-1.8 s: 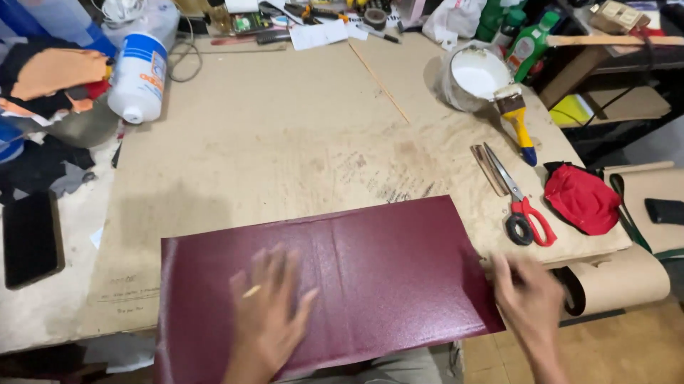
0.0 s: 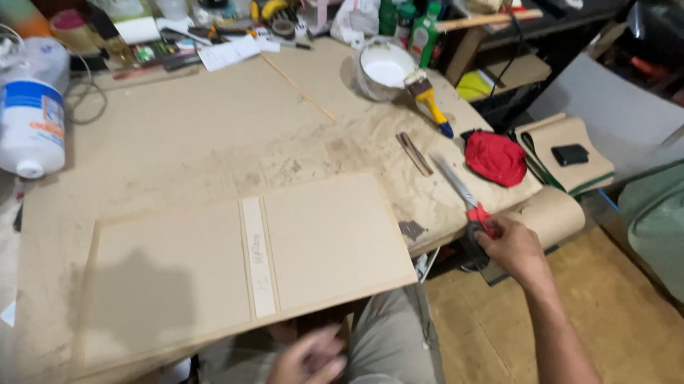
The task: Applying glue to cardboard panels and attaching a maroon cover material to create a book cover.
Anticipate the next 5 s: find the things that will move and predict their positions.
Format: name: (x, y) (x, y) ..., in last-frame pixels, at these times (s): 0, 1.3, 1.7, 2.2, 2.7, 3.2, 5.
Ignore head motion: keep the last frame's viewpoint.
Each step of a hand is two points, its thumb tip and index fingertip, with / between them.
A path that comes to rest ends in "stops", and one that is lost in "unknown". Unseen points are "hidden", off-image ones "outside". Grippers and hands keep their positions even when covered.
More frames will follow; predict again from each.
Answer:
maroon book cover with cardboard panels: (254, 258) (279, 262) (279, 259) (278, 260) (270, 248) (247, 252) hidden
scissors with red and black handles: (473, 207) (433, 324) (432, 324) (426, 324) (434, 326) (443, 329) hidden
left hand: (353, 353)/(349, 316) (418, 270)/(419, 269) (419, 270)/(410, 270) (409, 271)/(415, 283) (384, 295)/(378, 331) (319, 367)/(303, 332) unknown
right hand: (476, 238)/(482, 230) (424, 353)/(423, 367) stops

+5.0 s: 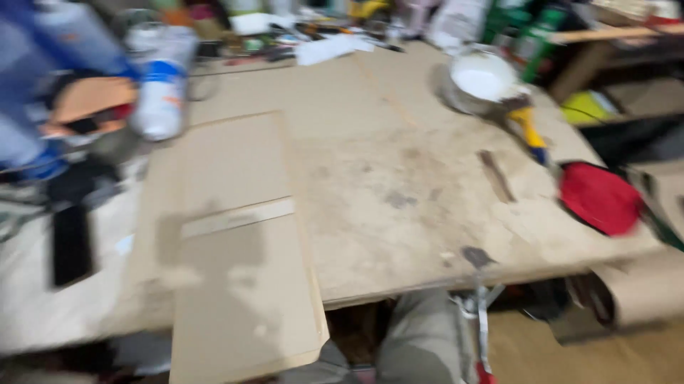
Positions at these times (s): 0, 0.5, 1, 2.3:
scissors with red and black handles: hidden hidden outside (490, 375)

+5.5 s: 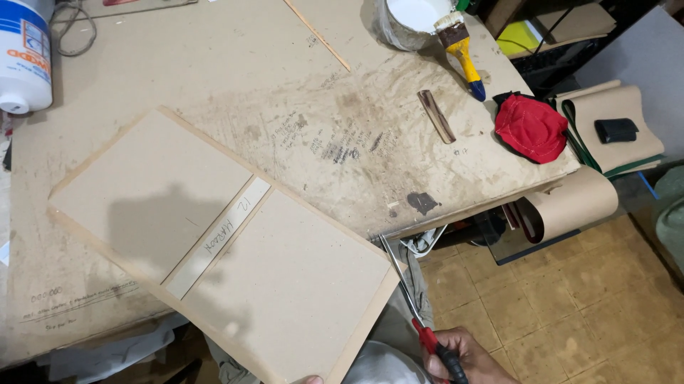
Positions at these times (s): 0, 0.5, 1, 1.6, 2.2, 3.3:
maroon book cover with cardboard panels: hidden (213, 235) (214, 237) (237, 239) (236, 238) (248, 256)
scissors with red and black handles: (420, 323) (400, 306) (424, 321) (420, 316) (417, 320) (421, 303)
right hand: (428, 360)/(437, 370) (400, 341)/(407, 348) (428, 355)/(427, 366) (417, 344)/(416, 367) (410, 348)/(419, 366) (407, 326)/(411, 346)

